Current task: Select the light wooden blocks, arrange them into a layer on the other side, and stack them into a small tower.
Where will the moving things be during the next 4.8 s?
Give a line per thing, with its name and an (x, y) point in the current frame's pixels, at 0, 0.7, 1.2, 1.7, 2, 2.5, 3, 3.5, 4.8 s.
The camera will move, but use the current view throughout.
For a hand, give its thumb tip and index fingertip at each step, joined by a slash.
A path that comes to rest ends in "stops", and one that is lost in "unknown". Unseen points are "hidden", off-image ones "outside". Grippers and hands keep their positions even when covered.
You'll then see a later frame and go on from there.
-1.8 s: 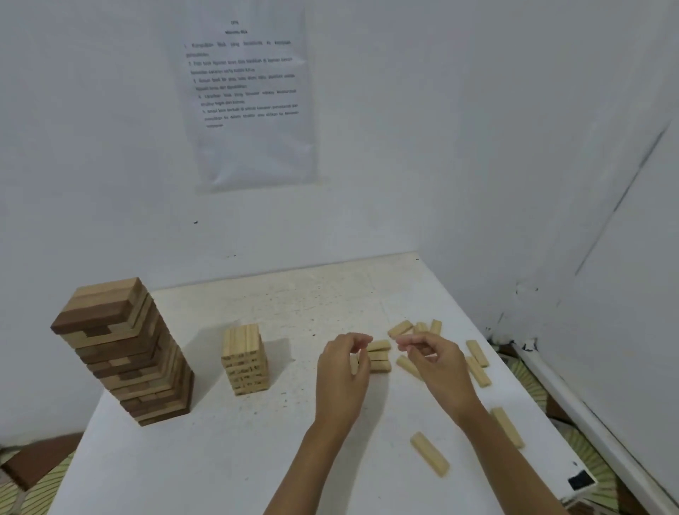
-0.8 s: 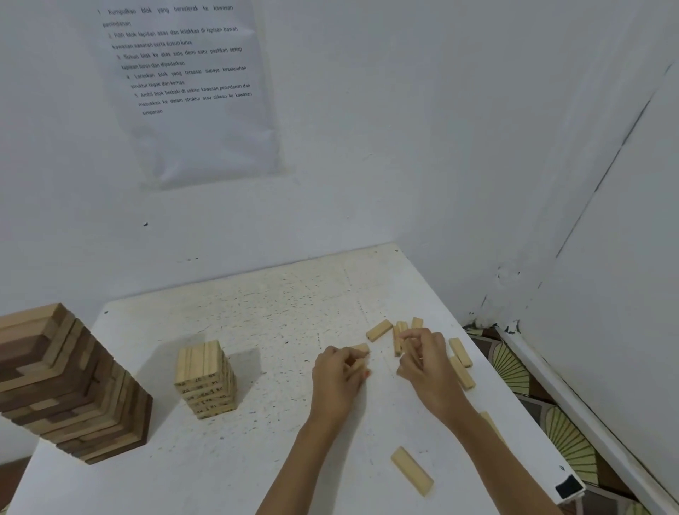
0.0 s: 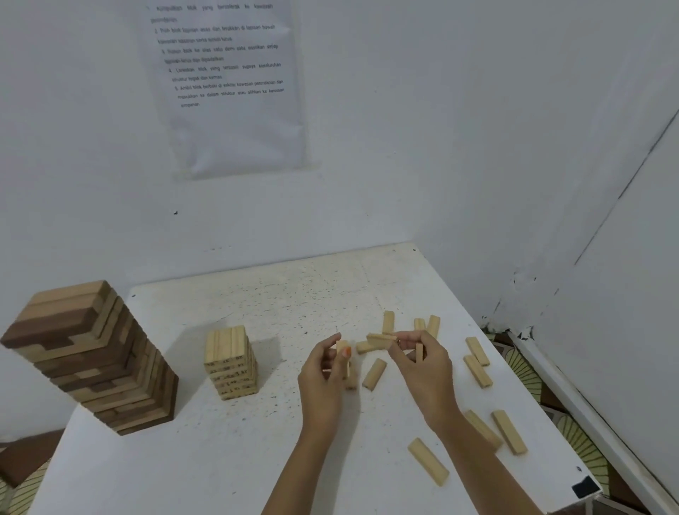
light wooden block: (343, 353) (268, 430) (274, 441) (280, 440) (282, 444) (282, 437) stops
light wooden block: (381, 339) (295, 433) (293, 434) (291, 434) (283, 430) (281, 423) stops
light wooden block: (419, 353) (320, 418) (318, 420) (303, 428) (286, 418) (280, 411) stops
left hand: (344, 346)/(341, 333) (265, 421)/(263, 410) (258, 436)/(260, 419) (269, 435)/(270, 407) (268, 440)/(262, 420) (267, 463)/(247, 397) (274, 451)/(267, 416) (264, 460)/(255, 400) (272, 458)/(266, 419)
right hand: (390, 342)/(394, 336) (287, 415)/(294, 403) (319, 414)/(307, 389) (296, 438)/(304, 399) (293, 453)/(284, 395) (303, 432)/(314, 407) (304, 429)/(316, 402) (305, 430)/(318, 404) (285, 445)/(282, 428)

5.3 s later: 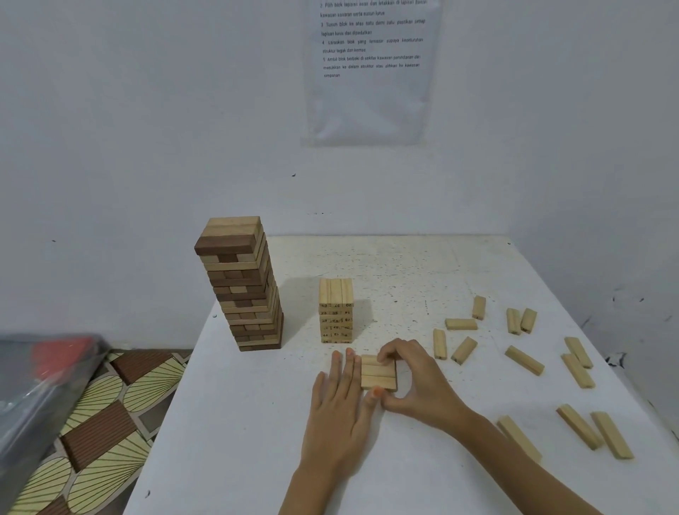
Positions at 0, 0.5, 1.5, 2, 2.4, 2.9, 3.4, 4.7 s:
light wooden block: (379, 382) (353, 344) (336, 293) stops
light wooden block: (379, 371) (353, 331) (336, 283) stops
light wooden block: (375, 360) (350, 317) (335, 275) stops
left hand: (370, 398)/(356, 347) (330, 349)/(329, 311) (314, 288)/(318, 268) (315, 284)/(313, 267) unknown
right hand: (376, 390)/(379, 361) (356, 353)/(358, 319) (335, 301)/(332, 265) (342, 294)/(338, 263) (367, 277)/(343, 273) (360, 278)/(345, 265) (360, 281)/(353, 270) (379, 265)/(377, 251)

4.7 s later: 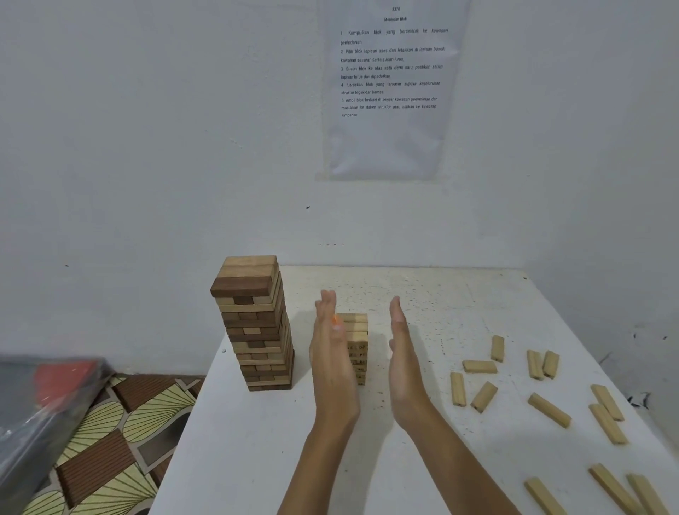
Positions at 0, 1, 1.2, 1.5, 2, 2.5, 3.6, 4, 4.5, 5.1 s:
light wooden block: (484, 396) (509, 389) (514, 388) (520, 386) (542, 398) (503, 392) (383, 440) (389, 435) stops
light wooden block: (550, 410) (552, 409) (552, 409) (577, 403) (581, 413) (585, 425) (427, 423) (414, 435) stops
light wooden block: (608, 424) (608, 424) (608, 424) (607, 423) (607, 423) (535, 406) (401, 434) stops
left hand: (340, 318)/(333, 286) (502, 385)/(507, 367) (501, 392)/(503, 371) (528, 388)/(531, 370) (555, 399)/(561, 382) (502, 385)/(510, 373) (373, 438)/(376, 411) (380, 433)/(383, 409) (401, 458)/(382, 409) (400, 461)/(382, 415)
right hand: (398, 309)/(394, 292) (549, 397)/(537, 379) (551, 407)/(547, 385) (570, 407)/(563, 383) (604, 426)/(621, 443) (539, 400)/(544, 399) (424, 413)/(421, 403) (412, 423)/(416, 407) (405, 458)/(402, 394) (406, 461)/(404, 398)

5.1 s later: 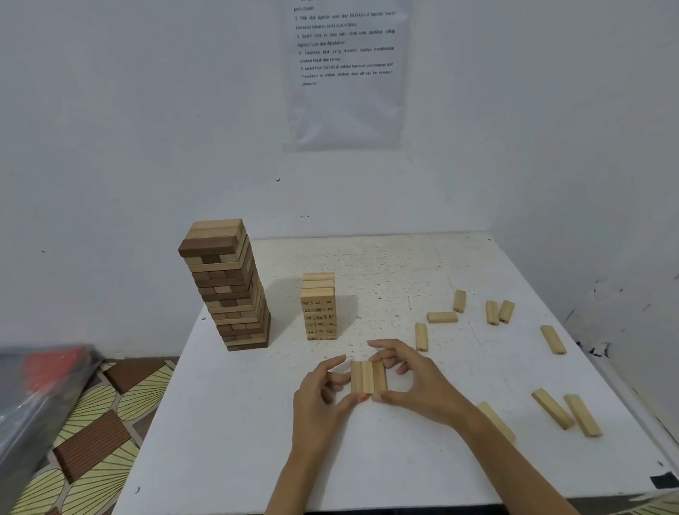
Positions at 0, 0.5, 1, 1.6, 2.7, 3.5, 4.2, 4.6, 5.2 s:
light wooden block: (356, 378) (357, 378) (346, 345) (312, 280) stops
light wooden block: (380, 376) (380, 377) (370, 343) (335, 279) (329, 280) stops
light wooden block: (368, 377) (368, 377) (358, 343) (324, 279) (318, 281) stops
left hand: (366, 398)/(349, 360) (367, 399)/(350, 363) (357, 362)/(336, 332) (312, 296)/(299, 267) (280, 279)/(285, 262) (291, 269)/(297, 256) (295, 270)/(298, 255) (286, 270)/(292, 254) (379, 261)/(388, 237)
right hand: (372, 398)/(370, 345) (370, 399)/(371, 351) (362, 364)/(364, 318) (326, 296)/(327, 257) (344, 270)/(346, 249) (333, 264)/(342, 258) (338, 265)/(340, 255) (343, 268)/(336, 261) (432, 274)/(409, 263)

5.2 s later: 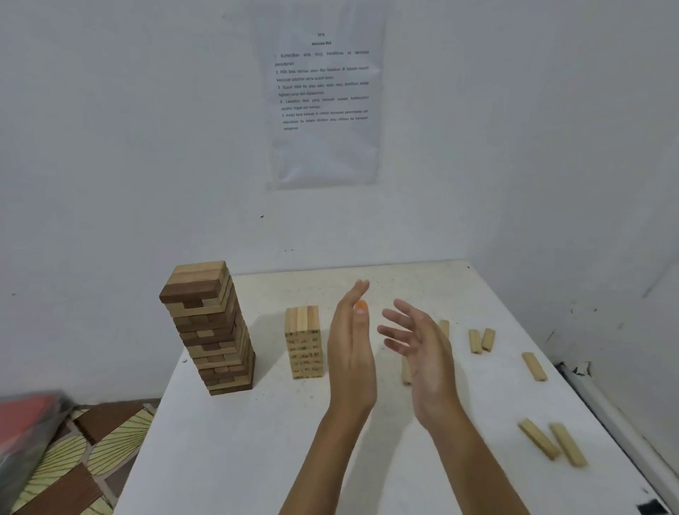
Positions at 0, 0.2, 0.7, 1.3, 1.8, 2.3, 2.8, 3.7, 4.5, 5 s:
light wooden block: (481, 449) (486, 454) (500, 467) (481, 402) (468, 347) (447, 351) (380, 376) (343, 417) (348, 425) (349, 422)
light wooden block: (539, 439) (539, 439) (539, 439) (534, 399) (493, 390) (453, 382) (414, 373) (373, 408) (351, 402) (349, 398)
light wooden block: (488, 340) (488, 340) (488, 340) (488, 340) (488, 340) (491, 338) (396, 378) (356, 414) (351, 413) (350, 409)
left hand: (362, 303)/(370, 278) (418, 332)/(423, 309) (515, 482)/(515, 441) (476, 395)/(483, 396) (465, 343)/(473, 341) (444, 349)/(447, 339) (376, 367)/(377, 355) (334, 415)/(335, 395) (338, 421)/(333, 394) (341, 432)/(325, 389)
right hand: (415, 311)/(392, 301) (457, 343)/(442, 330) (550, 428)/(534, 409) (521, 400)/(514, 381) (488, 346)/(496, 323) (495, 341)/(496, 332) (394, 365)/(389, 359) (372, 402)/(374, 376) (355, 434)/(348, 379) (366, 421)/(374, 402)

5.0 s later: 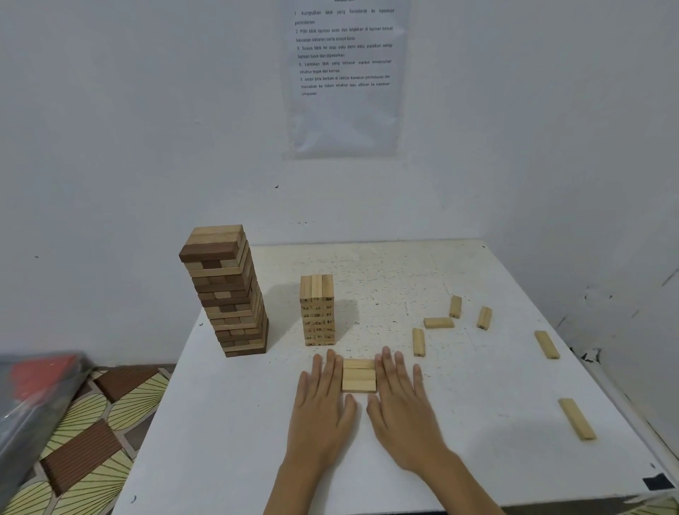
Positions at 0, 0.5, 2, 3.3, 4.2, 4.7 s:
light wooden block: (359, 385) (359, 385) (359, 386) (319, 289) stops
light wooden block: (359, 364) (358, 363) (355, 364) (320, 273) stops
light wooden block: (359, 375) (358, 374) (357, 374) (320, 280) stops
left hand: (350, 395)/(335, 355) (344, 398)/(334, 366) (344, 404)/(338, 368) (283, 285)/(291, 265) (286, 281)/(293, 262) (298, 290)/(295, 270)
right hand: (374, 386)/(382, 370) (376, 384)/(384, 368) (357, 392)/(357, 374) (318, 296)/(321, 255) (328, 280)/(325, 247) (329, 296)/(335, 265)

